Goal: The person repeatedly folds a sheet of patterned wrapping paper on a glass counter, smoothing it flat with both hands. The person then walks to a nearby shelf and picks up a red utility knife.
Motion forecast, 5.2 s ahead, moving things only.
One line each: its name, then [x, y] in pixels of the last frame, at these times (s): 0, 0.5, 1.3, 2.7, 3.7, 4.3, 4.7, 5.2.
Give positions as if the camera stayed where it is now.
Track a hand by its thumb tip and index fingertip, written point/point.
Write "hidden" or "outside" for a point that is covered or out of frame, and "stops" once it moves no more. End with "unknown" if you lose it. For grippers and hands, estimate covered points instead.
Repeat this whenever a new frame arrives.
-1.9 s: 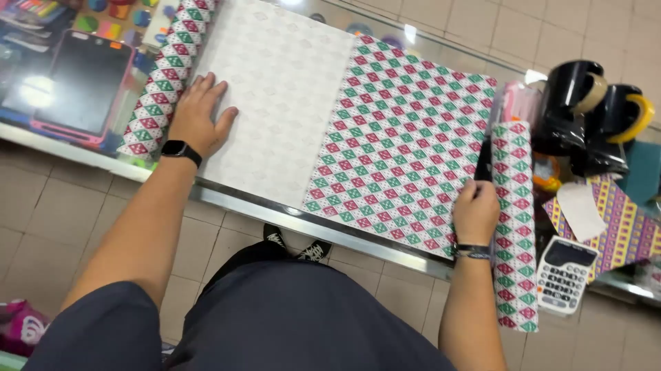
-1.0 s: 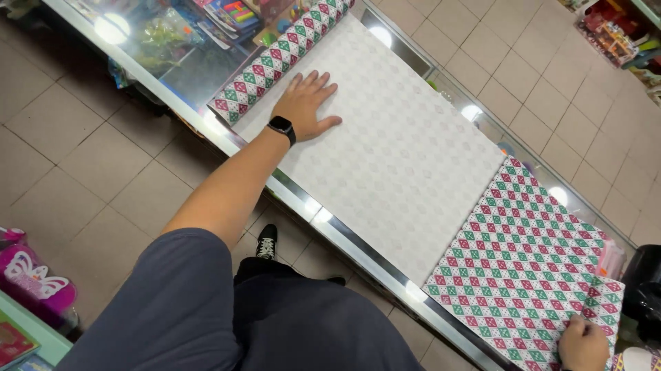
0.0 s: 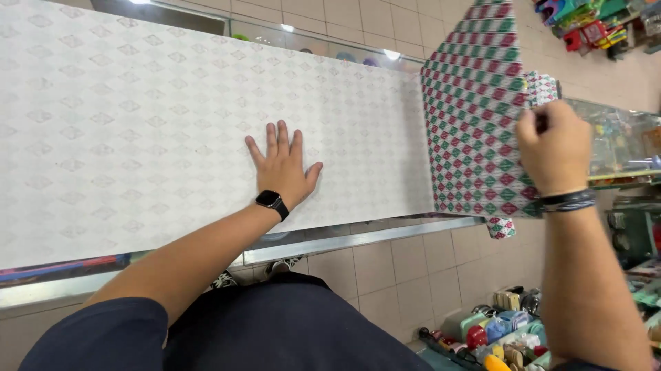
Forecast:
diamond-patterned wrapping paper: [330, 134] [293, 125] [344, 133] [354, 145] [341, 142] [346, 131] [348, 126] [344, 124]
left hand: [319, 164]/[297, 132] [321, 161]/[317, 142] [350, 168]/[337, 136] [356, 171]/[339, 138] [347, 166]/[336, 139] [352, 172]/[346, 142] [362, 157]/[345, 146] [409, 147]/[417, 138]
right hand: [532, 116]/[532, 127] [323, 161]/[331, 157] [469, 190]/[467, 184] [355, 226]/[344, 210] [356, 225]/[335, 220] [376, 170]/[383, 144] [398, 159]/[424, 136] [394, 163]/[420, 141]

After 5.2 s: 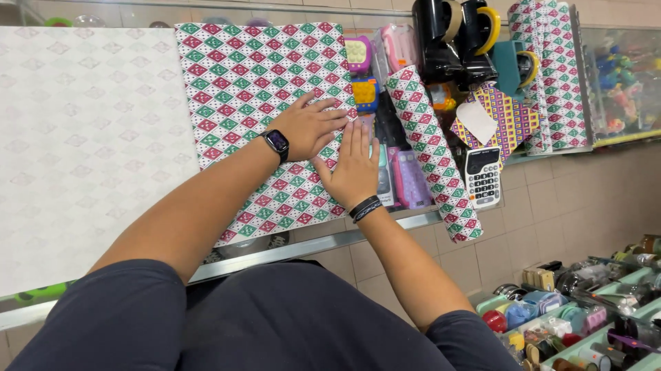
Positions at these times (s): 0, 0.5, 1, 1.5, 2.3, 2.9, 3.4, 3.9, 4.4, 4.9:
diamond-patterned wrapping paper: [238, 118] [238, 113] [226, 111] [244, 133] [241, 121] stops
left hand: [334, 135]/[347, 121] [354, 85]/[347, 54] [338, 23]/outside [246, 43]/[253, 21] [222, 115]/[242, 92] [227, 115]/[233, 82] [264, 132]/[256, 101] [284, 156]/[264, 110] [317, 151]/[319, 151] [360, 142]/[368, 110]
right hand: [311, 159]/[349, 126] [315, 204]/[356, 161] [338, 256]/[362, 209] [357, 236]/[367, 217] [227, 177]/[236, 135] [213, 185]/[219, 142] [257, 163]/[295, 118] [323, 148]/[361, 117] [322, 152]/[366, 119] [327, 164]/[370, 136]

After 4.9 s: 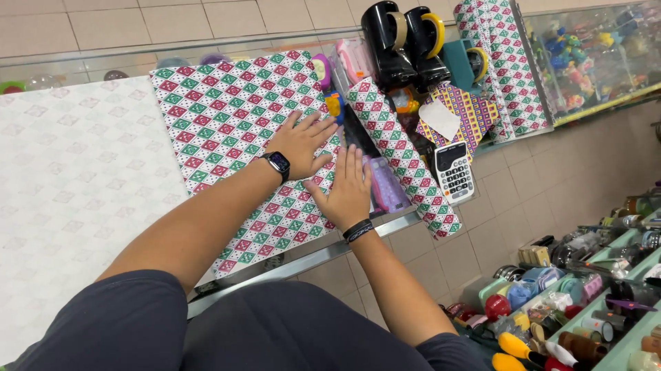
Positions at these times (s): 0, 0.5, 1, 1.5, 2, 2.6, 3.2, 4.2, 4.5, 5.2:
diamond-patterned wrapping paper: [217, 155] [214, 149] [206, 147] [202, 150] [219, 162] [213, 160] [218, 157] [214, 169] [215, 168] [226, 175]
left hand: [333, 157]/[337, 126] [335, 110]/[323, 78] [316, 62]/[308, 37] [297, 40]/[297, 37] [199, 135]/[187, 115] [210, 175]/[205, 154] [217, 182]/[203, 154] [221, 185]/[199, 155] [220, 186]/[199, 156] [236, 196]/[223, 158]
right hand: [304, 183]/[342, 150] [316, 216]/[352, 176] [328, 251]/[362, 208] [340, 250]/[365, 214] [374, 231]/[361, 200] [213, 281]/[196, 242] [216, 280]/[202, 265] [230, 276]/[210, 270] [230, 273]/[212, 272] [242, 221]/[248, 181]

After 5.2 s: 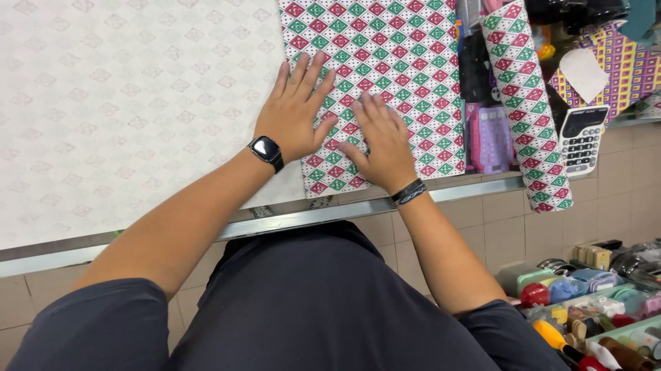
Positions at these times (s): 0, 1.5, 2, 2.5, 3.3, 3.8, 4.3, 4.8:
diamond-patterned wrapping paper: [325, 93] [310, 65] [325, 53] [360, 74] [319, 89] [233, 110] [84, 110] [111, 101]
left hand: [338, 116]/[336, 69] outside unknown
right hand: [340, 144]/[353, 102] [418, 178]/[454, 122] [435, 214]/[449, 173] [454, 193]/[455, 175] [469, 77]/[466, 91] [438, 45]/[439, 59] [187, 86]/[200, 96] [155, 122]/[170, 120]

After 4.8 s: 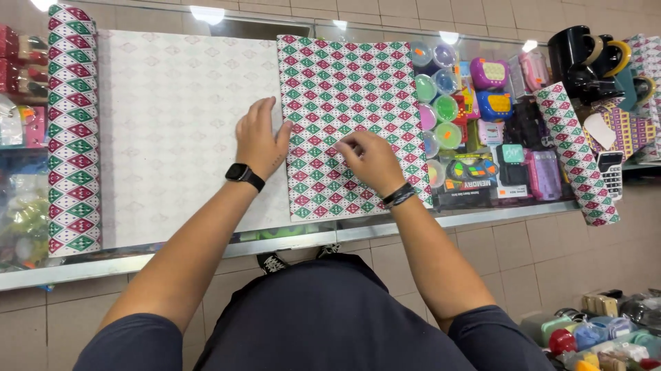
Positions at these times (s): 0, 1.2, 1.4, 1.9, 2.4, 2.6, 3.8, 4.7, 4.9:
diamond-patterned wrapping paper: [299, 129] [315, 138] [314, 139] [307, 144] [304, 142] [305, 142] [316, 136] [330, 134] [337, 137]
left hand: [290, 119]/[277, 99] [320, 130]/[298, 103] [322, 130]/[298, 102] [327, 134]/[292, 98] [326, 133]/[293, 99] [324, 135]/[296, 99] [340, 93]/[299, 57] [354, 99]/[317, 52] [357, 98]/[323, 51]
right hand: [338, 143]/[341, 144] [437, 169]/[428, 159] [438, 175]/[431, 161] [384, 189]/[394, 164] [300, 211]/[296, 186] [299, 213]/[294, 187] [322, 179]/[327, 155] [428, 185]/[417, 162] [442, 222]/[428, 202]

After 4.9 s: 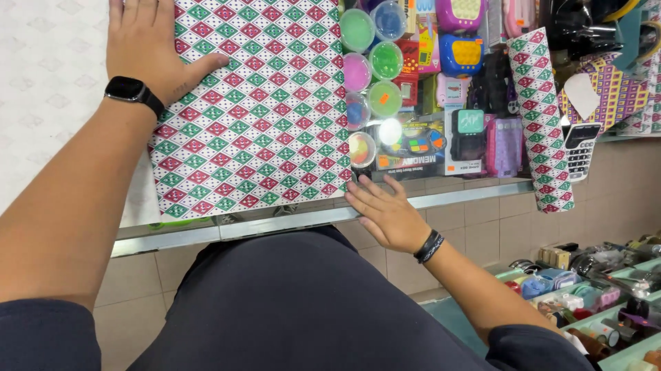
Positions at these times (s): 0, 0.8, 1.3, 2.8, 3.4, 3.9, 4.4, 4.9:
diamond-patterned wrapping paper: [217, 108] [212, 113] [184, 108] [98, 61] [92, 53] [96, 59] [140, 98] [147, 88]
left hand: [230, 56]/outside [232, 86]/outside [187, 33]/outside [154, 112]/[166, 83] [153, 111]/[160, 77] [156, 120]/[153, 78] [171, 121]/[158, 77] [178, 120]/[158, 70]
right hand: [359, 215]/[344, 191] [334, 30]/outside [285, 55]/[298, 4] unknown

